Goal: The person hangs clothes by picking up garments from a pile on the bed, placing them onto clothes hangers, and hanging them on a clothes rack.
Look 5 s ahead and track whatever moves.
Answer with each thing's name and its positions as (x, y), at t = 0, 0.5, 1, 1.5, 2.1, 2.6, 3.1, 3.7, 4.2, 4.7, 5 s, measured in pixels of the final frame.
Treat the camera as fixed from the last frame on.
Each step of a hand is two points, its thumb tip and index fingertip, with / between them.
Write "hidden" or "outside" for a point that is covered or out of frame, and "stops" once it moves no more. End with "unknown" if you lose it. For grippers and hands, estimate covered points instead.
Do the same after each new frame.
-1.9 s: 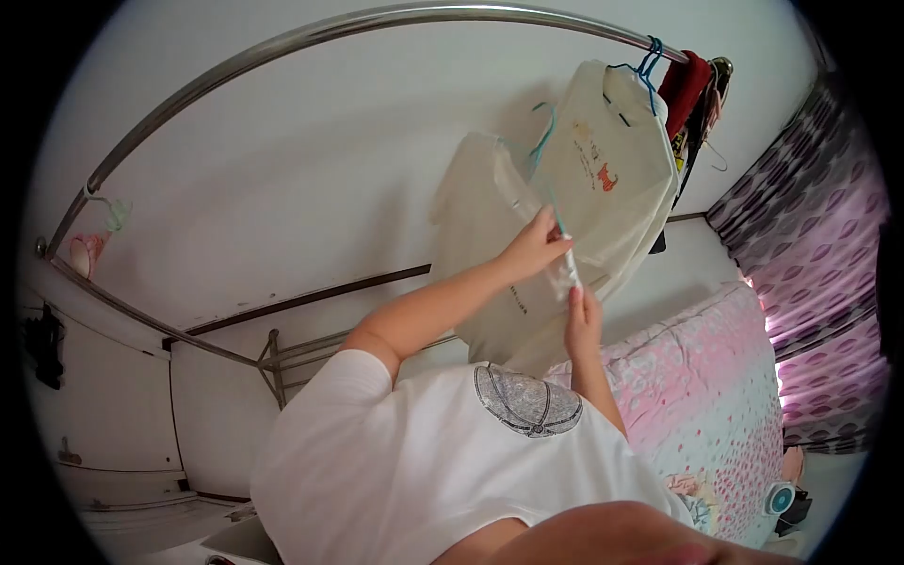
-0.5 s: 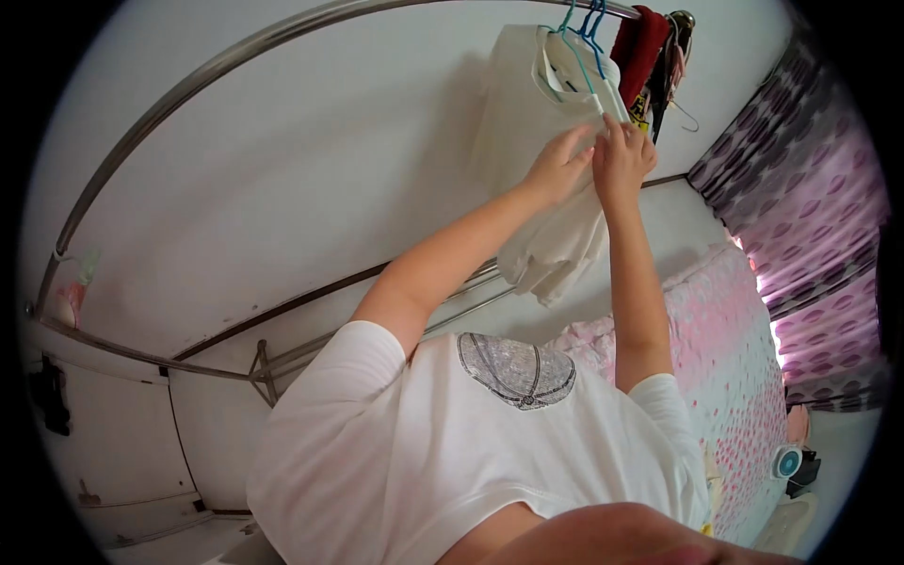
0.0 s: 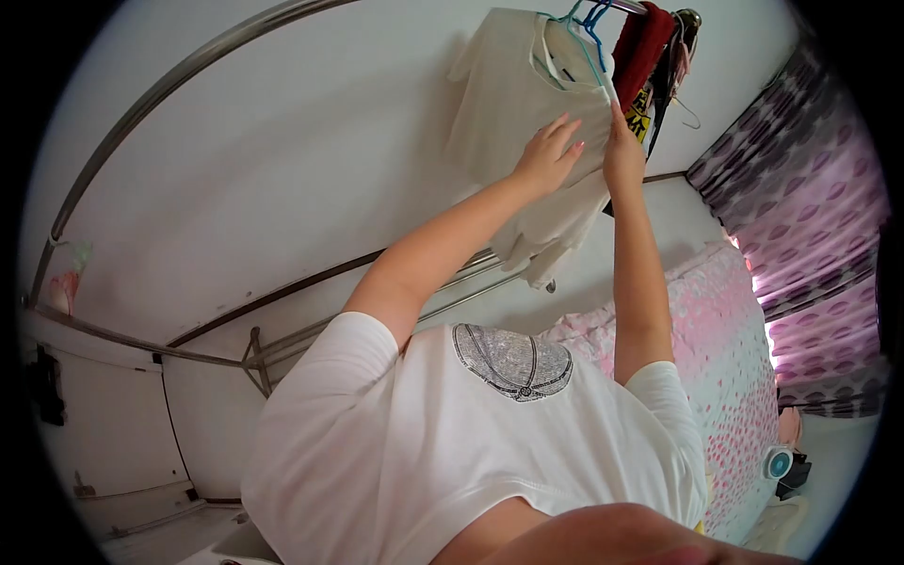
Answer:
white T-shirt with small dark lettering: (520, 134) (533, 141) (635, 307) stops
mustard yellow floral blouse: hidden hidden hidden (608, 490) (608, 490) (608, 490) (608, 490) (606, 489) (627, 506) (659, 530) (666, 549)
left hand: (580, 145)/(576, 121) (553, 164)/(541, 133) (469, 264)/(472, 233) (500, 346)/(518, 319) (568, 487)/(594, 475) (572, 530)/(596, 521) (602, 508)/(625, 498) (606, 524)/(620, 510) (678, 536)/(676, 533) (688, 545)/(687, 543) (693, 562)/(704, 550)
right hand: (614, 128)/(616, 104) (617, 146)/(630, 132) (520, 290)/(543, 266) (518, 371)/(546, 354) (571, 512)/(597, 509) (568, 551)/(592, 551) (594, 528)/(618, 526) (609, 536)/(632, 525) (622, 544)/(649, 533) (692, 561)/(700, 554) outside

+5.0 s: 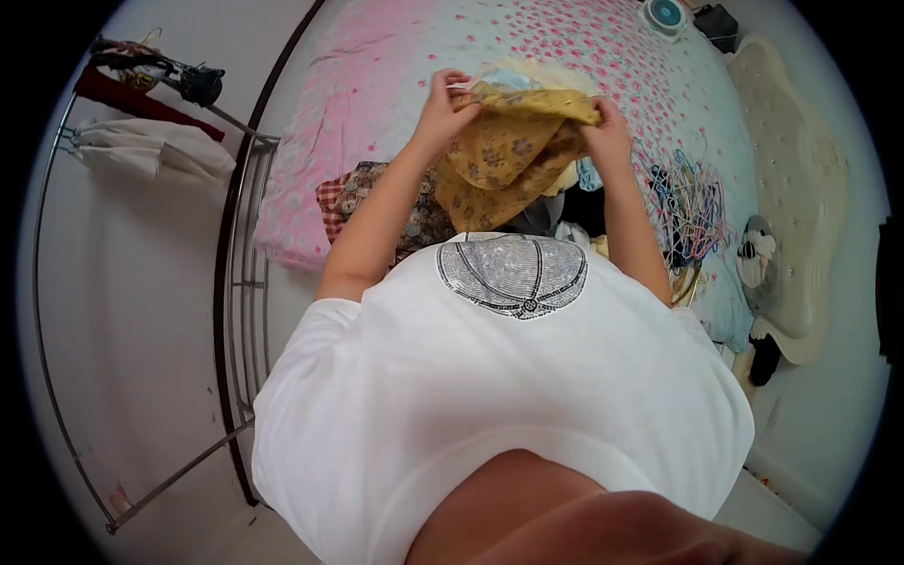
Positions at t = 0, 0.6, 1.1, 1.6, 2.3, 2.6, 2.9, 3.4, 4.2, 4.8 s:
mustard yellow floral blouse: (506, 148) (490, 166) (507, 157) (491, 195) (449, 177) (455, 163) (447, 157) (461, 151) (465, 161) (474, 149)
left hand: (481, 106)/(469, 82) (470, 118)/(489, 98) (423, 132)/(434, 112) (476, 188)/(479, 150) (421, 151)/(436, 143) (450, 120)/(466, 104) (438, 76)/(457, 68) (468, 97)/(481, 91) (410, 101)/(408, 98) (405, 101)/(400, 97)
right hand: (581, 120)/(582, 106) (555, 185)/(555, 164) (631, 146)/(615, 133) (540, 173)/(520, 148) (509, 165)/(509, 142) (494, 76)/(492, 54) (479, 89)/(495, 71) (509, 70)/(512, 66) (542, 153)/(546, 131) (574, 112)/(567, 108)

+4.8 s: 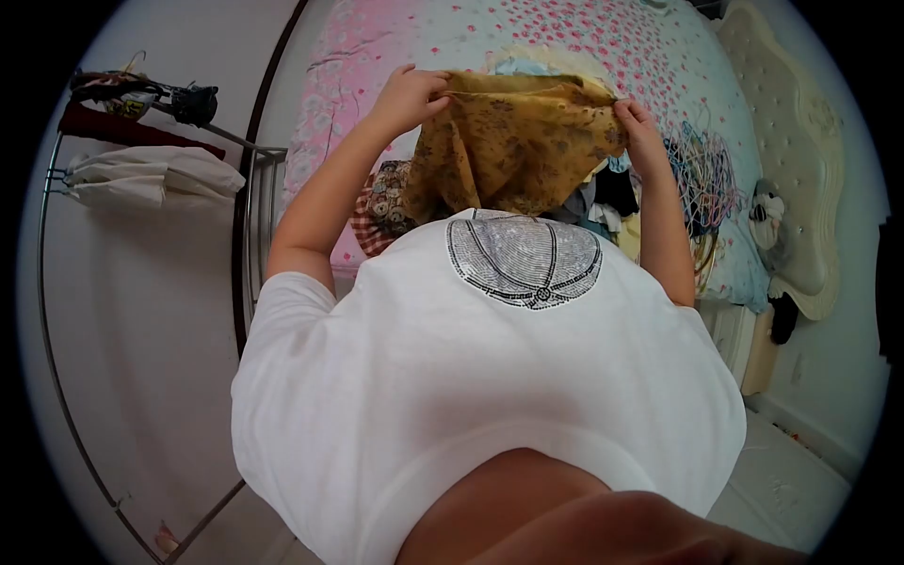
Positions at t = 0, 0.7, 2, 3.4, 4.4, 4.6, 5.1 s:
mustard yellow floral blouse: (508, 141) (472, 136) (485, 156) (483, 163) stops
left hand: (447, 100)/(440, 95) (470, 80)/(479, 72) (396, 91)/(402, 78) (420, 111)/(419, 104) (417, 104)/(412, 109) stops
right hand: (614, 106)/(605, 100) (512, 123)/(508, 100) (589, 149)/(583, 123) (594, 122)/(577, 126) (582, 154)/(581, 139) (587, 144)/(587, 125) (587, 152)/(588, 135)

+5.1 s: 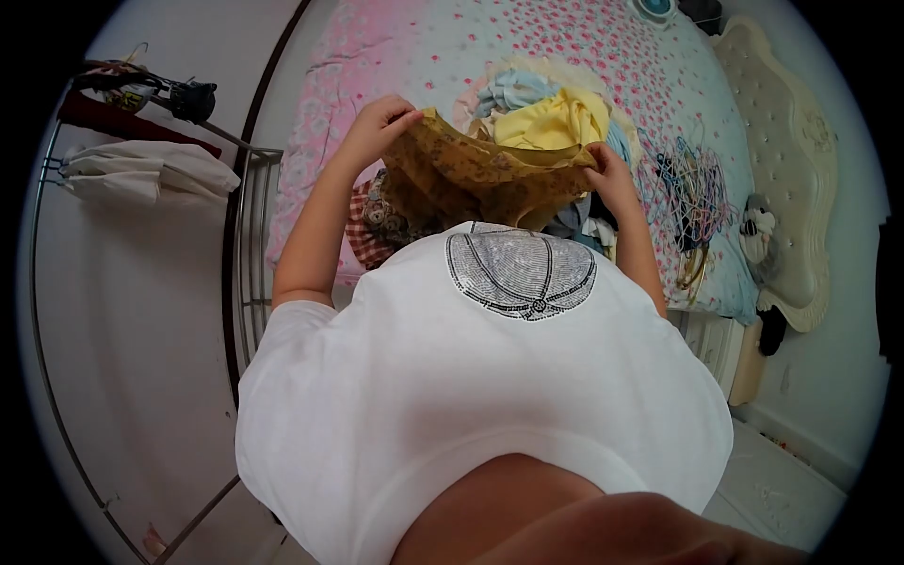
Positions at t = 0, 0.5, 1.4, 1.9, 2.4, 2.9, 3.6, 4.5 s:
mustard yellow floral blouse: (480, 177) (481, 178) (476, 185) (476, 179) (490, 172) (500, 155) (502, 183) (516, 197)
left hand: (417, 116)/(411, 117) (422, 116)/(412, 122) (413, 142)/(414, 138) (419, 126)/(408, 118) (401, 133)/(407, 122) (387, 91)/(396, 87) (412, 127)/(413, 134) (444, 141)/(443, 143)
right hand: (584, 167)/(585, 150) (580, 166)/(583, 152) (576, 166)/(578, 158) (564, 166)/(567, 154) (597, 150)/(590, 141) (631, 110)/(614, 97) (623, 174)/(618, 160) (622, 182)/(616, 175)

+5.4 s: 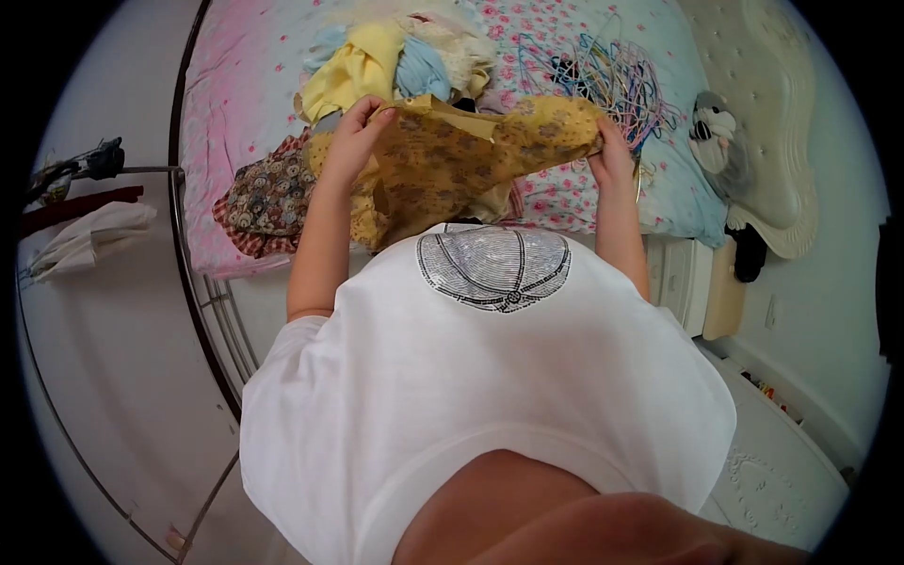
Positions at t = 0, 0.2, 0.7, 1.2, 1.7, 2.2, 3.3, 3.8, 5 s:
mustard yellow floral blouse: (445, 162) (442, 157) (441, 132) (439, 128) (439, 129) (430, 136) (393, 160) (403, 160) (397, 145)
blue clothes hanger: (554, 78) (554, 78) (550, 90) (545, 86) (550, 64) (564, 45) (506, 69) (522, 77) (399, 62)
left hand: (392, 109)/(390, 114) (404, 106)/(399, 111) (410, 100)/(405, 102) (405, 109)/(398, 111) (409, 100)/(402, 104) (403, 95)/(400, 91) (353, 128)/(347, 112) (354, 135)/(358, 119) (352, 101)/(348, 87)
right hand: (599, 116)/(589, 109) (568, 120)/(565, 116) (543, 138)/(553, 138) (546, 135)/(542, 137) (563, 110)/(568, 106) (578, 112)/(583, 113) (550, 47)/(541, 73) (554, 52)/(551, 70) (441, 88)/(441, 78)

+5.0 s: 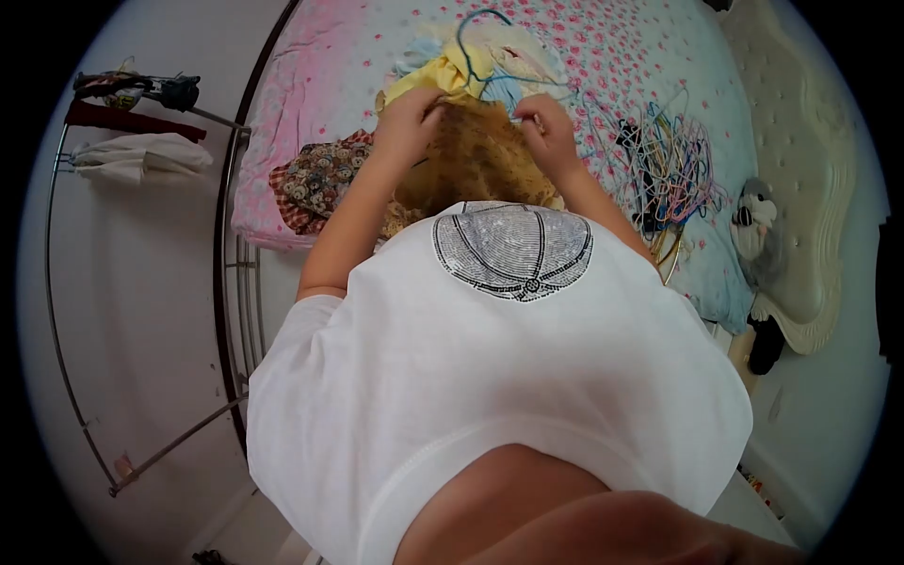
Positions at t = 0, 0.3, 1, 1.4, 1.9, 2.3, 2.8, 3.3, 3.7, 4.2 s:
mustard yellow floral blouse: (469, 158) (459, 156) (469, 164) (482, 162) (485, 164) (488, 173) (464, 187) (355, 182) (278, 189) (250, 177)
blue clothes hanger: (487, 85) (458, 76) (431, 98) (451, 111) (481, 110) (487, 126) (464, 135) (326, 89) (243, 99) (191, 95)
left hand: (439, 107)/(438, 94) (421, 108)/(421, 93) (382, 114)/(386, 98) (404, 125)/(408, 110) (435, 128)/(440, 112) (444, 141)/(449, 126) (417, 145)/(420, 129) (273, 145)/(277, 131) (206, 167)/(212, 151) (182, 162)/(194, 154)
right hand: (520, 117)/(521, 109) (494, 126)/(497, 108) (557, 152)/(571, 142) (590, 136)/(598, 130) (566, 131)/(576, 92) (556, 147)/(558, 121) (536, 161)/(535, 160) (420, 88)/(433, 85) (322, 66)/(345, 66) (249, 126)/(258, 110)

